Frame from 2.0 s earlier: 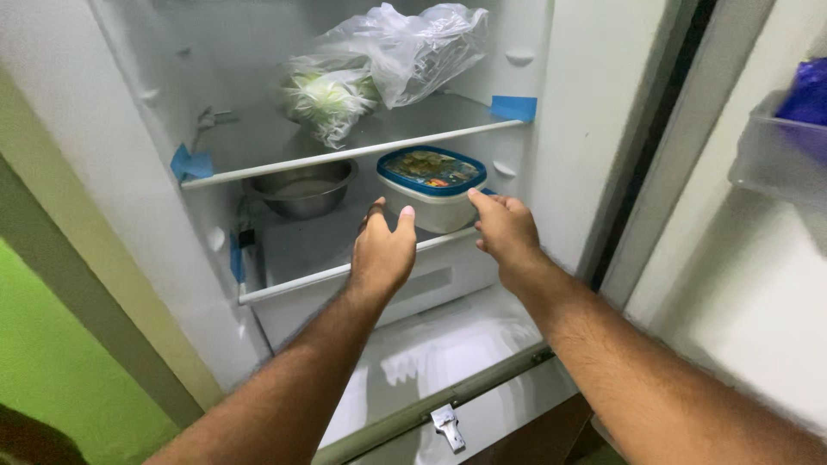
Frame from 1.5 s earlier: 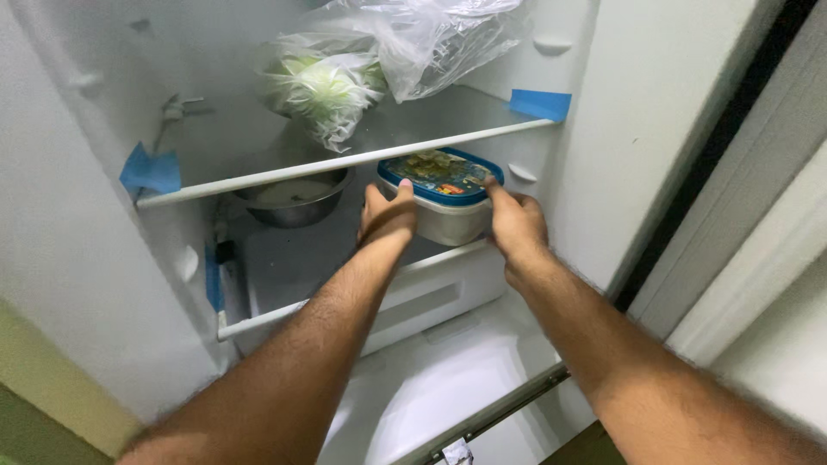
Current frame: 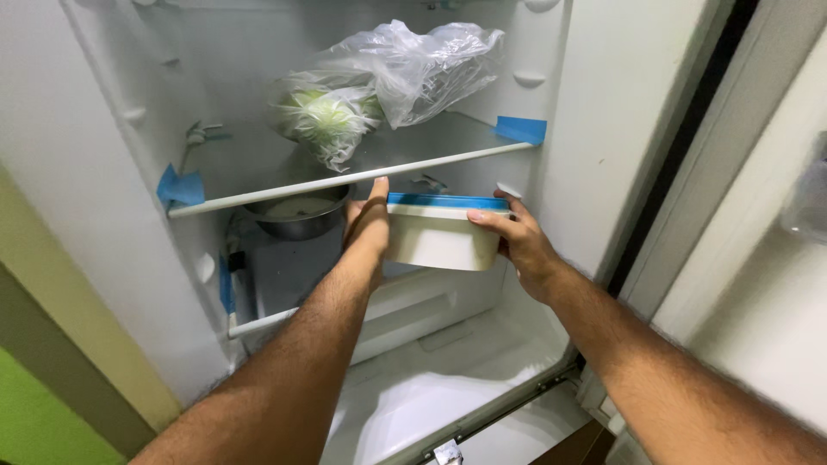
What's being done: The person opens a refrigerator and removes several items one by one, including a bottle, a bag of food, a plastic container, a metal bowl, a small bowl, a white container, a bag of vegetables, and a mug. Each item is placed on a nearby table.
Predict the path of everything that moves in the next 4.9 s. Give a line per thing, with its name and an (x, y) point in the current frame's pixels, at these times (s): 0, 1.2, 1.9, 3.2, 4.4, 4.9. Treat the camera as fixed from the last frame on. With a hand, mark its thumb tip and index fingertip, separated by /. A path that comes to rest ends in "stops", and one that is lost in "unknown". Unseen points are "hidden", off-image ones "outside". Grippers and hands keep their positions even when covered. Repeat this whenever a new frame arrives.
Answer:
white plastic container with blue-rimmed lid: (443, 229) (462, 335) (420, 457) hidden hidden hidden
left hand: (382, 177)/(373, 199) (360, 279)/(345, 306) (253, 415)/(243, 398) unknown
right hand: (475, 213)/(495, 195) (536, 319)/(513, 255) outside/(495, 318) unknown

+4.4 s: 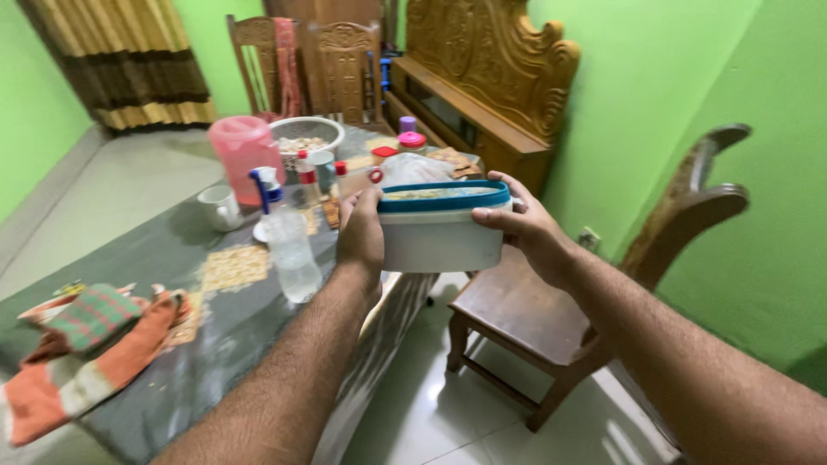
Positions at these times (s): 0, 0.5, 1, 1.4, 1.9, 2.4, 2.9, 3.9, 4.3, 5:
white plastic container with blue-rimmed lid: (439, 227) (317, 258) (242, 293) (217, 308) (218, 288) (235, 267) (254, 255) (262, 256) stops
left hand: (376, 190)/(374, 191) (248, 232)/(255, 234) (166, 273)/(177, 277) (154, 292)/(166, 295) (173, 264)/(193, 272) (202, 254)/(195, 258) (235, 256)/(218, 265) (274, 279)/(270, 289) (333, 271)/(342, 284) (507, 244)/(515, 265)
right hand: (479, 211)/(490, 174) (351, 241)/(366, 207) (269, 272)/(295, 241) (240, 287)/(272, 262) (231, 276)/(273, 264) (255, 261)/(273, 267) (261, 275)/(279, 270) (301, 268)/(314, 268) (364, 261)/(368, 257) (593, 257)/(584, 249)

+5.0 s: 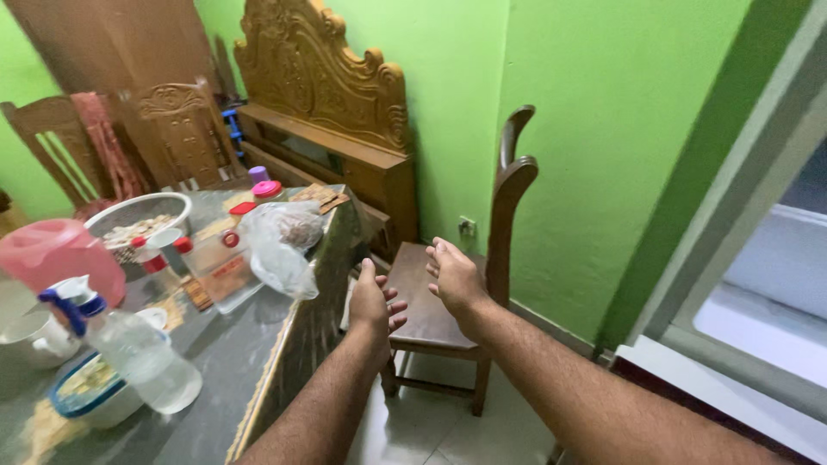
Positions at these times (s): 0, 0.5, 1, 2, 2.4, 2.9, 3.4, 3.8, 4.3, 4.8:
left hand: (367, 262)/(387, 279) (526, 228)/(536, 248) (662, 211)/(665, 232) outside outside outside outside outside outside outside
right hand: (443, 247)/(439, 241) (614, 217)/(594, 211) (749, 213)/(714, 206) outside outside outside outside outside outside outside

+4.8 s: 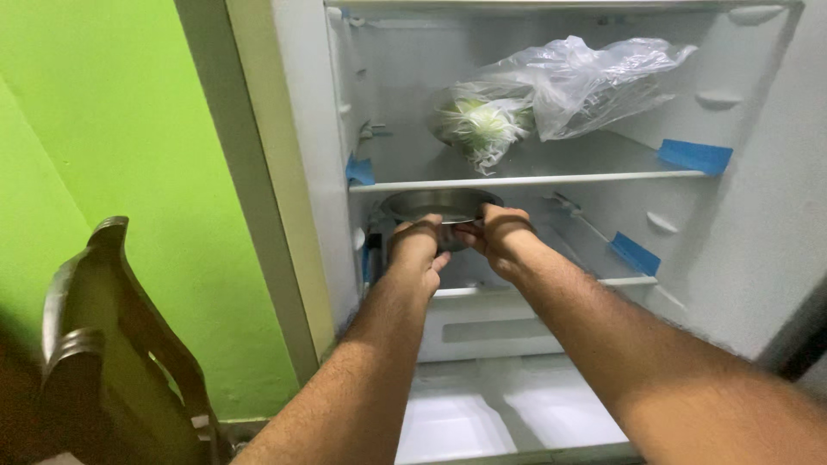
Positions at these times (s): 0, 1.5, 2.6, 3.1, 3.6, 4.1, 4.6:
steel bowl with white food and a spoon: (442, 214) (484, 377) outside outside hidden hidden hidden
left hand: (437, 216)/(429, 215) (368, 350)/(396, 348) unknown
right hand: (478, 207)/(464, 211) (597, 364)/(572, 346) outside outside outside outside outside

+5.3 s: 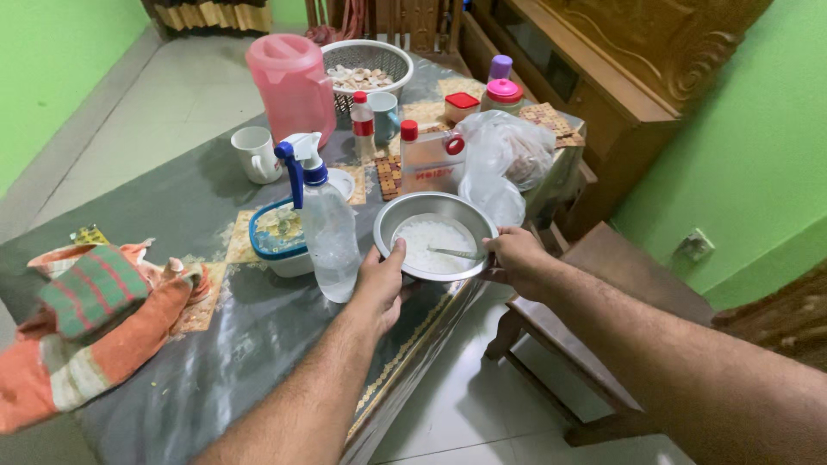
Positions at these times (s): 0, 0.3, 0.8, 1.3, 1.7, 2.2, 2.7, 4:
steel bowl with white food and a spoon: (435, 236) (416, 238) (402, 232) (407, 242) (407, 242) (407, 242) (407, 242) hidden
left hand: (401, 241)/(405, 238) (387, 245)/(390, 242) (378, 246)/(377, 242) (397, 256)/(412, 281) (418, 244)/(438, 277) (532, 228)/(538, 252) outside/(797, 327) unknown
right hand: (485, 239)/(480, 241) (461, 244)/(457, 231) (447, 244)/(451, 215) (457, 248)/(472, 231) (479, 252)/(496, 236) (594, 258)/(615, 241) outside unknown

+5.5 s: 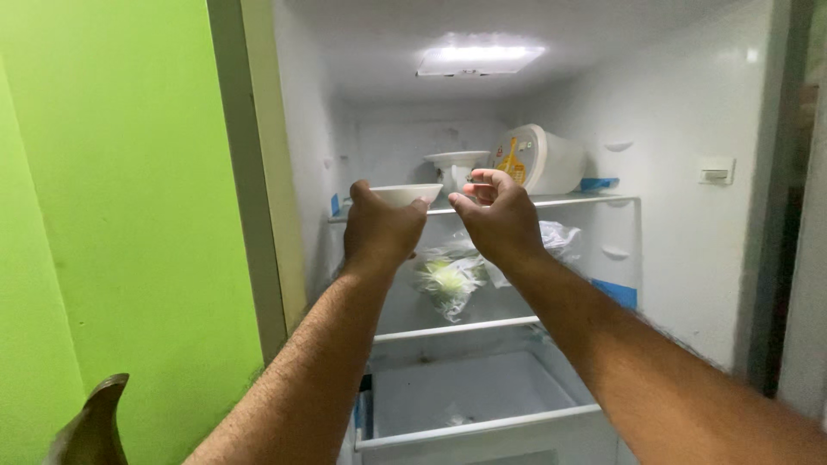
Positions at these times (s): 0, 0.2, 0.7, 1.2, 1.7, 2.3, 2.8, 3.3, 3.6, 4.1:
small shallow white bowl: (406, 195) (406, 195) (416, 192) (425, 190) (436, 182) (451, 186) (465, 226) (434, 276) (258, 363) outside
left hand: (427, 202)/(365, 190) (421, 193)/(359, 175) (422, 189)/(395, 200) (404, 172)/(393, 190) (413, 171)/(406, 190) (423, 175)/(405, 184) (428, 211)/(420, 225) (370, 277)/(336, 276) outside/(88, 378) unknown
right hand: (453, 196)/(475, 176) (448, 194)/(477, 170) (426, 204)/(449, 196) (434, 203)/(460, 196) (441, 189)/(461, 192) (467, 196)/(493, 182) (482, 238)/(507, 221) (495, 322)/(492, 288) outside/(311, 409) unknown

